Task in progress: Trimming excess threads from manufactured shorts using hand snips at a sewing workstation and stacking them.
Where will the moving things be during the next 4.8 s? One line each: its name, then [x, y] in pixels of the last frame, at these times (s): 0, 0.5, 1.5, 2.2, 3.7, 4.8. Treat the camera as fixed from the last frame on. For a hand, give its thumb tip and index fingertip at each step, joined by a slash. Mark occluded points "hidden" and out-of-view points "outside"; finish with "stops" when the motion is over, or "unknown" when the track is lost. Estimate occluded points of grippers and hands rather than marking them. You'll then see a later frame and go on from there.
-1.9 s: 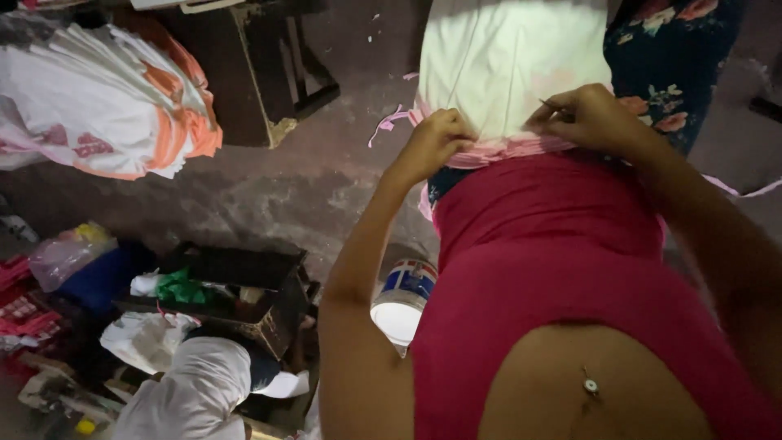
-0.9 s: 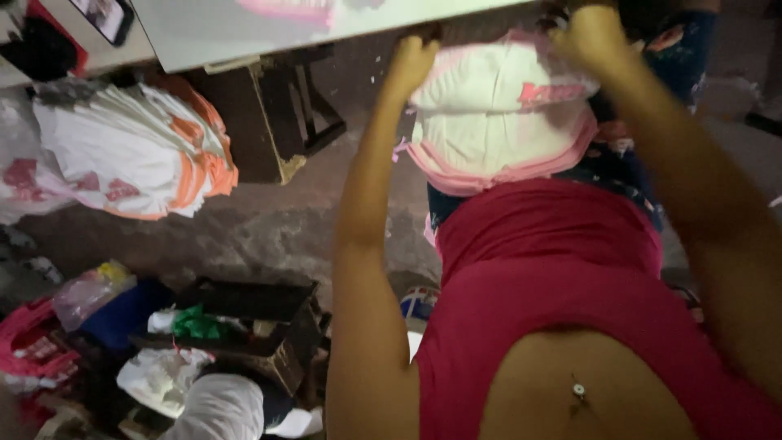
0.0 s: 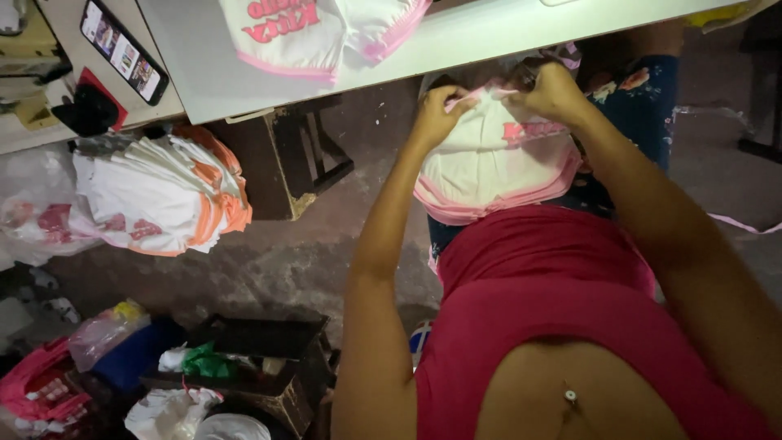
dark metal thread snips: [525, 78] [656, 61] outside outside outside outside
white shorts with pink trim: [495, 137] [513, 109] [553, 3] outside outside outside
left hand: [476, 99]/[472, 98] [482, 87]/[475, 74] outside outside outside [448, 14]/[449, 22]
right hand: [507, 102]/[529, 103] [566, 74]/[587, 80] outside outside outside outside

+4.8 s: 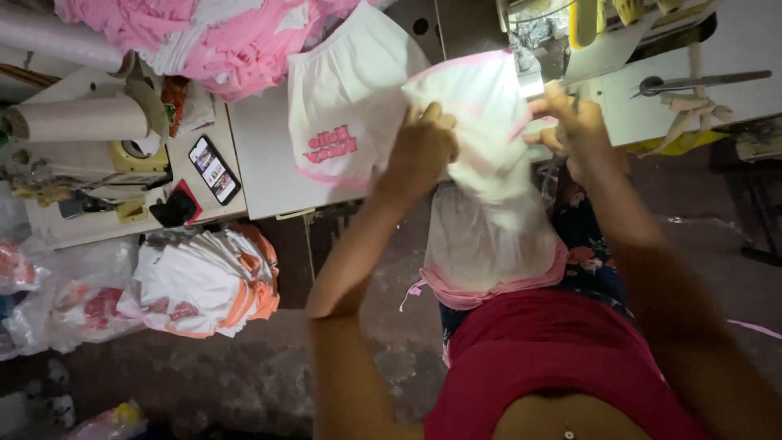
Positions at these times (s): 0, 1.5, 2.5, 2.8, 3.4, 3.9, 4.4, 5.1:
dark metal thread snips: [574, 108] hidden hidden [492, 133] [513, 215] [534, 271] [529, 204] [528, 214]
white shorts with pink trim: [479, 128] [472, 101] [459, 221] [320, 153] hidden hidden [353, 101] [353, 101]
left hand: [448, 149]/[449, 153] [468, 74]/[470, 29] [426, 241]/[427, 181] [227, 188]/[228, 185] [425, 252]/[426, 245] [469, 297]/[471, 294] [453, 236]/[450, 236] [472, 220]/[468, 220]
right hand: [546, 90]/[525, 115] [503, 121]/[514, 128] [542, 173]/[527, 167] [441, 120]/[430, 124] [486, 223]/[487, 216] [520, 291]/[519, 286] [511, 209]/[527, 214] [508, 223]/[508, 215]

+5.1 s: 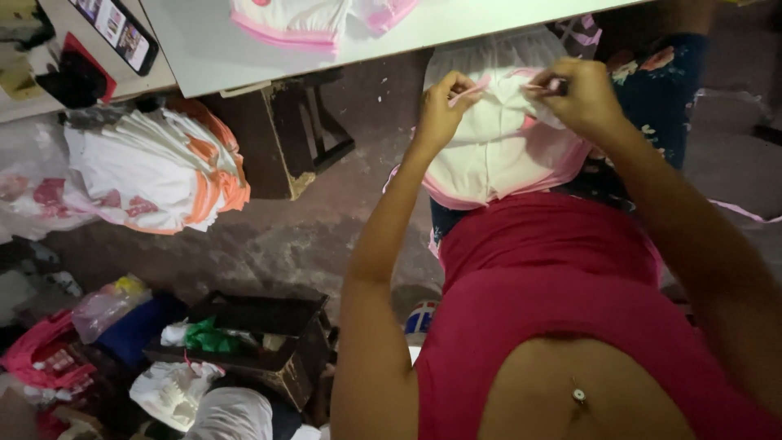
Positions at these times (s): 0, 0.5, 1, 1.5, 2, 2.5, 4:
dark metal thread snips: [556, 86] [596, 57] [781, 7] outside outside outside outside
white shorts with pink trim: [503, 134] [509, 124] [549, 89] outside outside outside outside
left hand: [481, 93]/[475, 93] [493, 80]/[481, 78] [528, 17]/outside outside outside outside outside
right hand: [527, 98]/[530, 86] [547, 71]/[555, 66] [647, 10]/[693, 27] outside outside outside outside

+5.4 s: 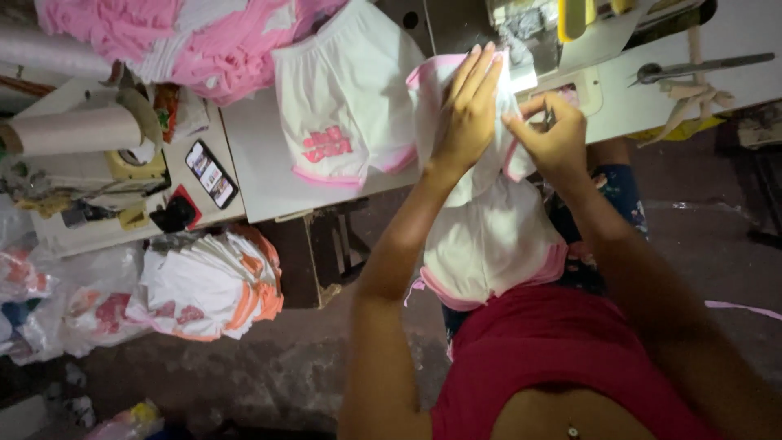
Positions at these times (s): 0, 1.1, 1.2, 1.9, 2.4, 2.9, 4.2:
dark metal thread snips: [545, 120] hidden hidden hidden hidden [544, 244] [521, 200]
white shorts with pink trim: [470, 122] [470, 126] [468, 128] [452, 230] [301, 174] hidden [350, 118]
left hand: [484, 88]/[500, 57] [470, 111]/[454, 61] [471, 105]/[441, 65] [433, 250]/[447, 196] [274, 180]/[262, 169] [471, 295]/[472, 290] [462, 220]/[463, 213]
right hand: [505, 114]/[519, 119] [498, 158]/[508, 144] [510, 140]/[509, 109] [536, 178]/[528, 162] [410, 132]/[391, 134] [530, 264]/[519, 257] [495, 210]/[505, 207]

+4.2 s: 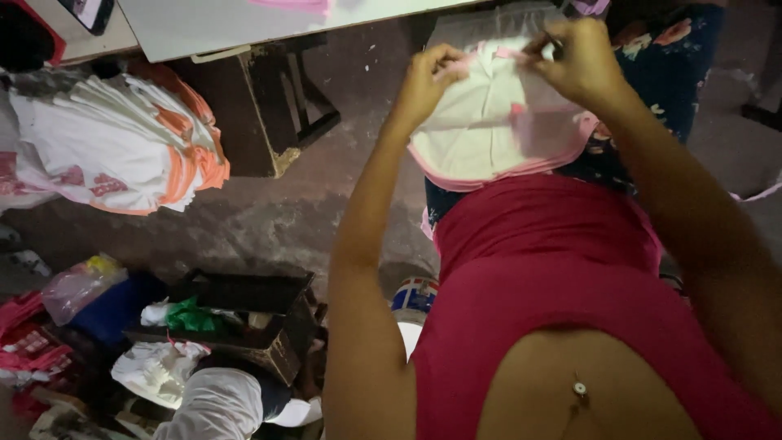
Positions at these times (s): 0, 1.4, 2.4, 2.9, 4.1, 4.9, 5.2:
dark metal thread snips: [556, 46] outside outside outside outside outside outside
white shorts with pink trim: [501, 112] outside outside outside outside outside outside
left hand: [464, 72]/[467, 61] outside outside outside outside outside outside
right hand: [515, 60]/[530, 55] outside outside outside outside outside outside

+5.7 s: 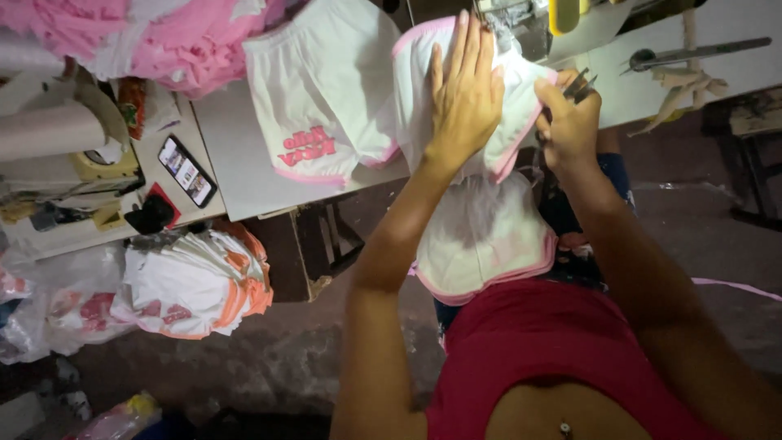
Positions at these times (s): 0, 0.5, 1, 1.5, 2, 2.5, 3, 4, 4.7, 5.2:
dark metal thread snips: [577, 88] [563, 113] [548, 140] [533, 168] [436, 134] [514, 224] [525, 258] [512, 192] [607, 110] [614, 99]
white shorts with pink trim: [470, 98] [451, 94] [458, 116] [470, 216] [312, 140] hidden hidden [327, 110] stops
white shorts with pink trim: [483, 238] [483, 238] [483, 238] [483, 238] [483, 238] [483, 238] [484, 241] [493, 240] [498, 132] [492, 118]
left hand: [499, 72]/[488, 30] [464, 32]/outside [463, 92]/[420, 43] [442, 195]/[443, 189] [191, 202]/[193, 196] [447, 273]/[449, 272] [460, 293]/[464, 291] [456, 211]/[452, 212] [480, 76]/[482, 96] [474, 101]/[481, 57]
right hand: [538, 81]/[550, 98] [474, 79]/[463, 72] [505, 86]/[502, 73] [500, 192]/[519, 194] [405, 127]/[383, 131] [497, 245]/[488, 236] [514, 280]/[512, 277] [496, 205]/[494, 198] [551, 125]/[559, 110] [557, 99]/[562, 99]

